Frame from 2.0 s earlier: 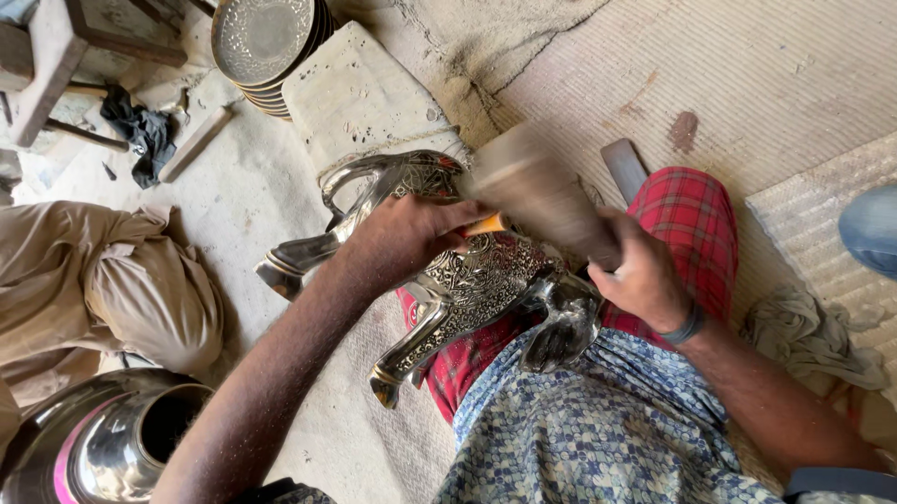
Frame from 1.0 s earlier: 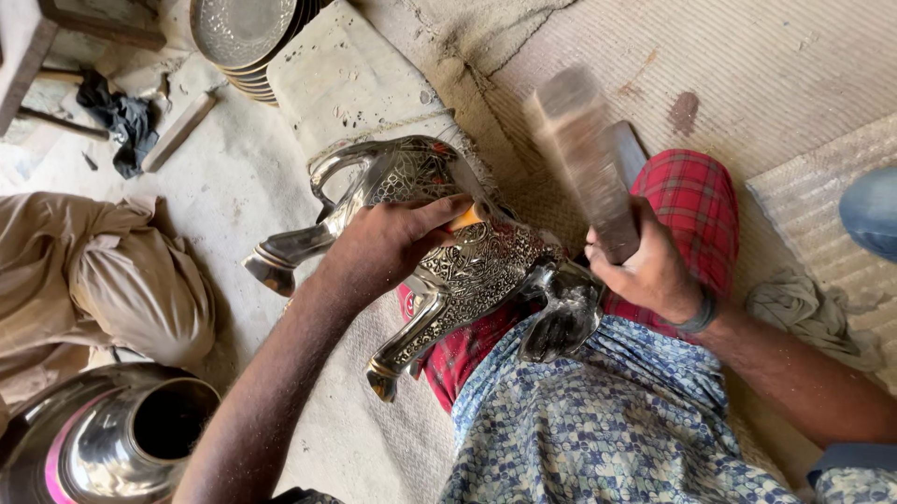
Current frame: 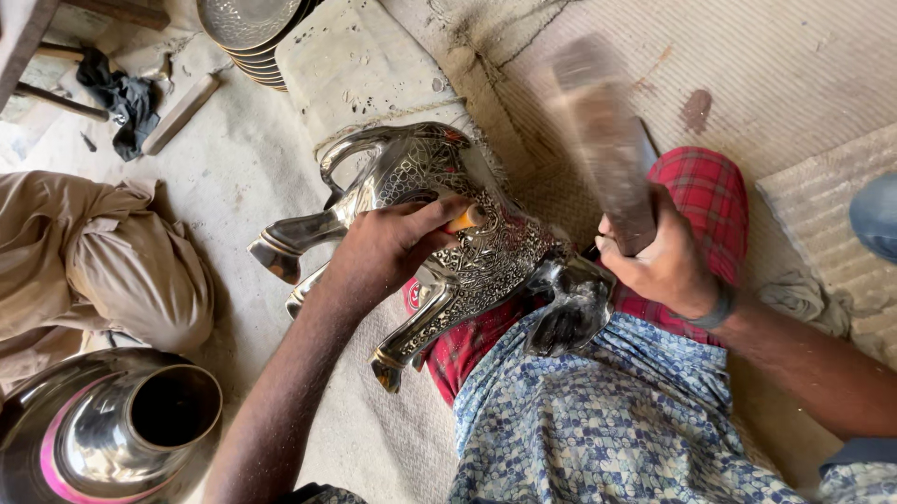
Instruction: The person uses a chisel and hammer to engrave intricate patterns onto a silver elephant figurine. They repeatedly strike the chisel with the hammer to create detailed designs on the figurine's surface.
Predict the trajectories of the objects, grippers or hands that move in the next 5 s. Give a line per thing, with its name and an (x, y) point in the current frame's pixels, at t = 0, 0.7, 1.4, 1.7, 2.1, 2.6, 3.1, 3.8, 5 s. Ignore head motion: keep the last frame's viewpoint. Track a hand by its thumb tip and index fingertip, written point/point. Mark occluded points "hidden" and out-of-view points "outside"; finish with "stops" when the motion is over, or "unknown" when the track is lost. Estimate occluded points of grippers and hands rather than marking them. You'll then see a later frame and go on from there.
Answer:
wooden bar mallet: (605, 151) (538, 219) (559, 217) (572, 207) (633, 180) (629, 234) (579, 260) (613, 244) (616, 249)
orange-handled chisel: (460, 220) (415, 244) (372, 269) (401, 271) (496, 168) (521, 188) (520, 202) (514, 196) (511, 200)
left hand: (450, 243)/(461, 209) (447, 257)/(456, 232) (406, 254)/(369, 259) (421, 245)/(393, 259) (490, 192)/(502, 153) (510, 200)/(546, 175) (505, 212)/(543, 196) (495, 206)/(532, 185) (495, 216)/(534, 188)
right hand: (605, 241)/(620, 185) (600, 236)/(607, 197) (614, 269)/(615, 210) (611, 261)/(623, 211) (610, 252)/(631, 222) (598, 332)/(585, 290) (592, 346)/(583, 298) (592, 346)/(585, 308) (600, 361)/(598, 306)

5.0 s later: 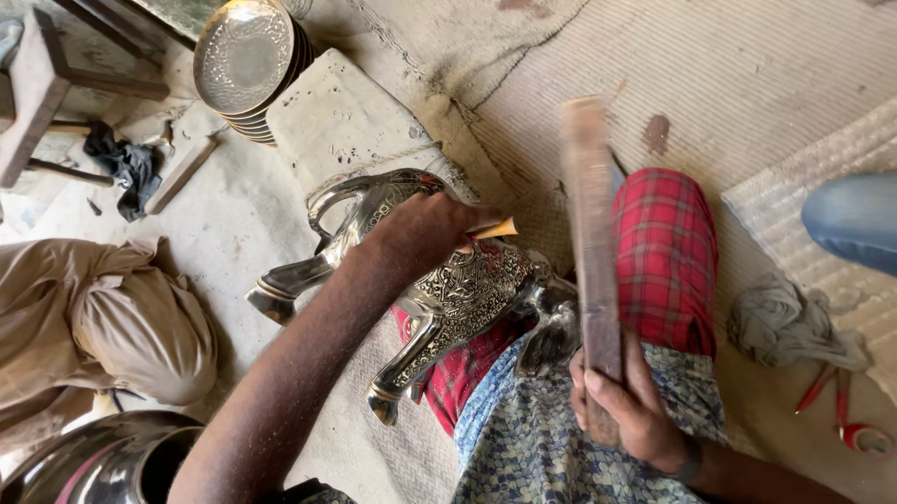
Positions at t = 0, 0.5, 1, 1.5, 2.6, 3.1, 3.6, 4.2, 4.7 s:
wooden bar mallet: (594, 266) (553, 269) (594, 268) (550, 261) (466, 212) (450, 198) (446, 195) (454, 147) (443, 234)
orange-handled chisel: (492, 230) (494, 235) (487, 230) (480, 237) (402, 257) (402, 251) (399, 247) (409, 225) (391, 288)
left hand: (478, 246)/(512, 217) (474, 248)/(505, 222) (469, 246)/(500, 215) (465, 248)/(496, 223) (433, 243)/(416, 226) (430, 244)/(410, 231) (424, 240)/(405, 228) (424, 245)/(410, 221) (408, 256)/(378, 244)
right hand: (592, 376)/(585, 323) (588, 379)/(580, 330) (600, 381)/(592, 336) (602, 370)/(589, 324) (557, 207)/(522, 163) (556, 208)/(518, 160) (568, 207)/(535, 149) (567, 201)/(547, 150) (541, 208)/(503, 166)

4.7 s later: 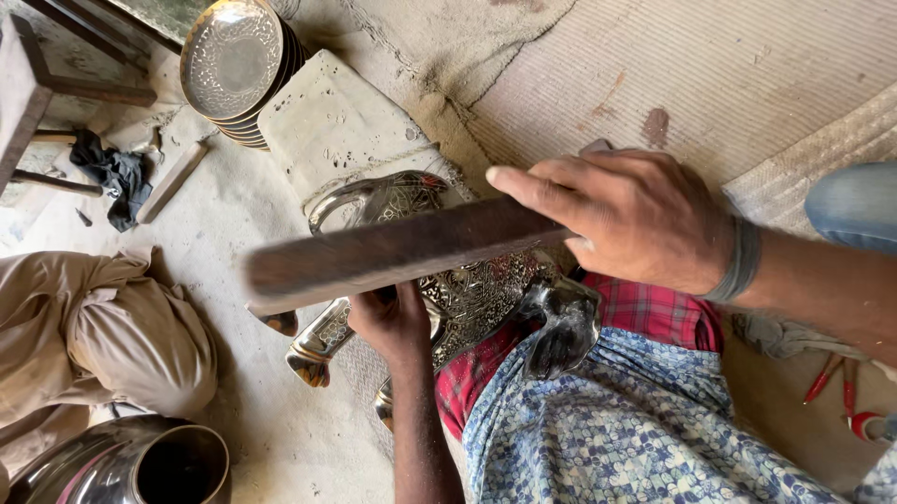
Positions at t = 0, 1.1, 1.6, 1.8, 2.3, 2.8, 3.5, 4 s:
wooden bar mallet: (442, 241) (450, 229) (450, 224) (452, 220) (397, 239) (380, 204) (451, 235) (377, 202)
orange-handled chisel: (385, 294) (385, 289) (384, 282) (383, 279) (381, 288) (378, 264) (388, 287) (384, 268)
right hand: (542, 209)/(504, 168) (546, 198)/(482, 167) (540, 190)/(477, 160) (535, 193)/(472, 157) (525, 205)/(476, 160) (515, 205)/(458, 146) (550, 193)/(500, 173) (524, 235)/(494, 183)

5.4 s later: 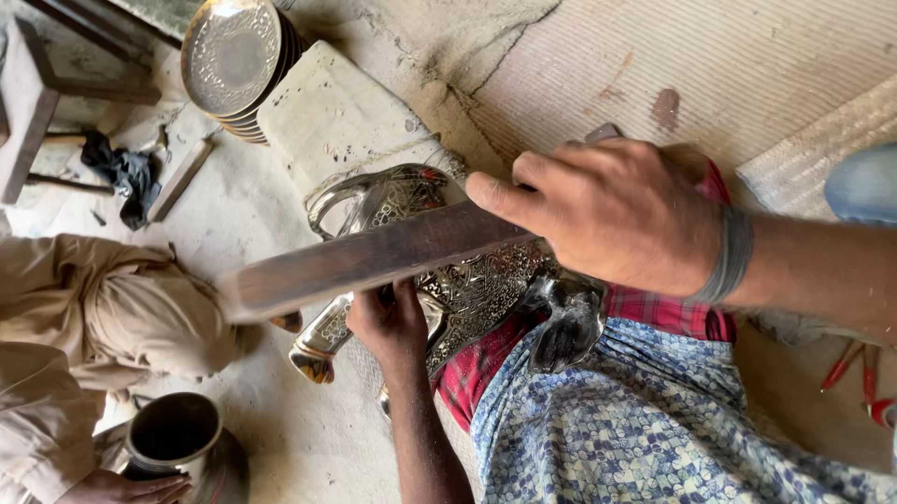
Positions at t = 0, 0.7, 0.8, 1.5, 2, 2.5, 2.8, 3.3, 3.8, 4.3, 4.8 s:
wooden bar mallet: (435, 241) (432, 232) (466, 237) (468, 233) (427, 231) (461, 228) (492, 208) (417, 250) (461, 252) (352, 242) (387, 259)
orange-handled chisel: (385, 294) (388, 288) (390, 292) (389, 290) (390, 283) (391, 275) (371, 281) (382, 302) (392, 307) (384, 291) (394, 308)
left hand: (401, 264)/(386, 258) (408, 266)/(363, 264) (407, 270)/(391, 261) (407, 271)/(396, 260) (412, 269)/(396, 276) (413, 271)/(399, 261) (396, 272)/(358, 269) (400, 280)/(344, 286) (403, 279)/(391, 280) (402, 282)/(358, 280) (402, 284)/(367, 278)
right hand: (536, 207)/(487, 180) (574, 205)/(519, 171) (573, 219)/(520, 175) (571, 212)/(517, 175) (548, 214)/(515, 177) (568, 219)/(525, 172) (581, 188)/(530, 159) (505, 203)/(440, 175) (495, 217)/(454, 196) (513, 206)/(473, 187) (528, 229)/(497, 188)

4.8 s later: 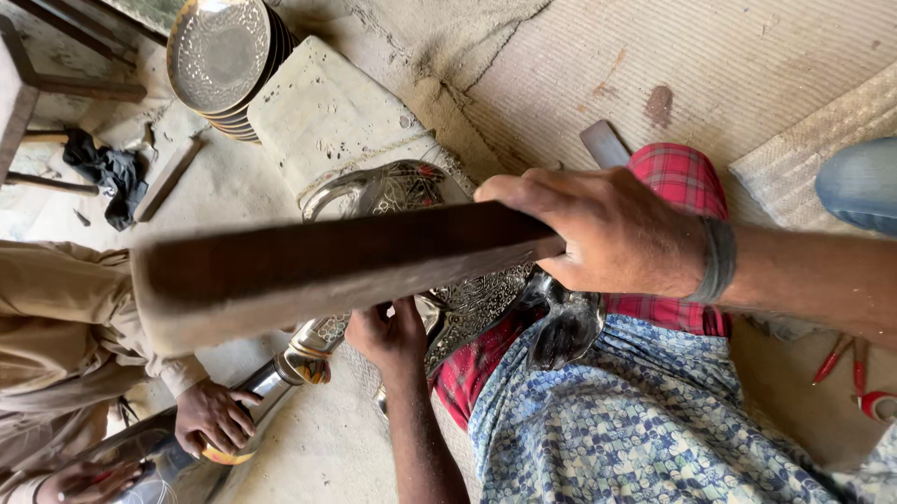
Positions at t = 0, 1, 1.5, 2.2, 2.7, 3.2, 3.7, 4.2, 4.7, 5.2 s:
wooden bar mallet: (378, 263) (413, 271) (450, 267) (377, 272) (444, 263) (417, 262) (348, 278) (440, 262) (459, 250) (453, 248)
orange-handled chisel: (388, 309) (387, 310) (387, 310) (376, 319) (381, 319) (375, 318) (374, 315) (376, 320) (356, 305) (387, 311)
left hand: (396, 285)/(360, 280) (404, 281)/(385, 276) (407, 281)/(399, 273) (391, 287)/(367, 285) (393, 285)/(377, 287) (389, 285)/(347, 285) (389, 289)/(360, 284) (388, 286)/(373, 282) (381, 292)/(331, 304) (404, 289)/(372, 296)
right hand: (520, 230)/(488, 191) (534, 229)/(496, 194) (530, 231)/(493, 200) (518, 225)/(474, 208) (508, 218)/(462, 200) (510, 216)/(458, 192) (493, 218)/(456, 196) (513, 221)/(456, 202) (553, 217)/(493, 191) (554, 255)/(517, 204)

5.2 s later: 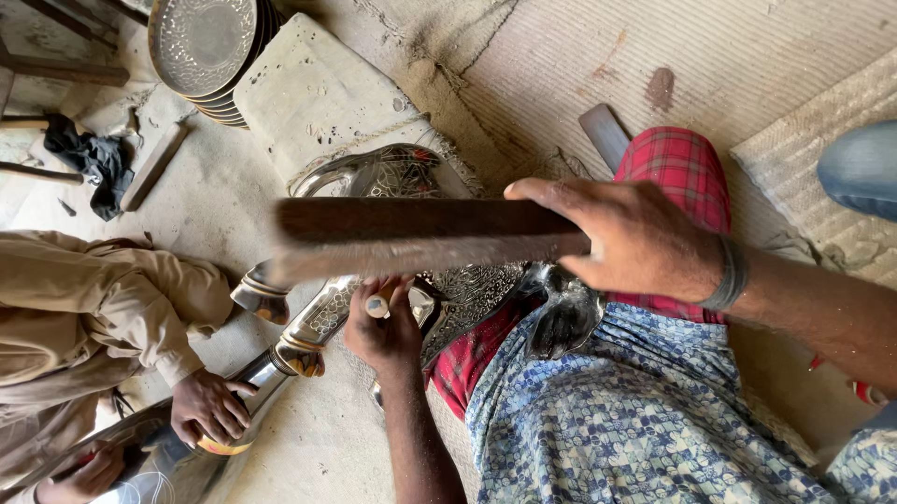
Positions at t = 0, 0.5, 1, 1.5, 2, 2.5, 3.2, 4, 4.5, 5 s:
wooden bar mallet: (448, 235) (461, 286) (428, 272) (455, 220) (370, 215) (394, 285) (404, 214) (402, 182) (468, 149) (583, 181)
orange-handled chisel: (381, 300) (384, 277) (374, 284) (364, 292) (368, 266) (368, 270) (367, 275) (373, 241) (345, 272) (255, 278)
left hand: (399, 278)/(366, 284) (394, 270)/(374, 270) (388, 278)/(362, 273) (382, 278)/(347, 280) (394, 259)/(359, 256) (393, 267)/(378, 265) (387, 255)/(357, 242) (402, 246)/(360, 229) (367, 261)/(331, 261) (273, 307)/(244, 291)
right hand: (552, 242)/(515, 189) (555, 221)/(516, 207) (545, 219)/(493, 191) (564, 196)/(519, 159) (526, 202)/(482, 165) (536, 196)/(471, 184) (535, 171)/(460, 128) (534, 159)/(481, 122) (578, 170)/(547, 116) (580, 240)/(576, 211)

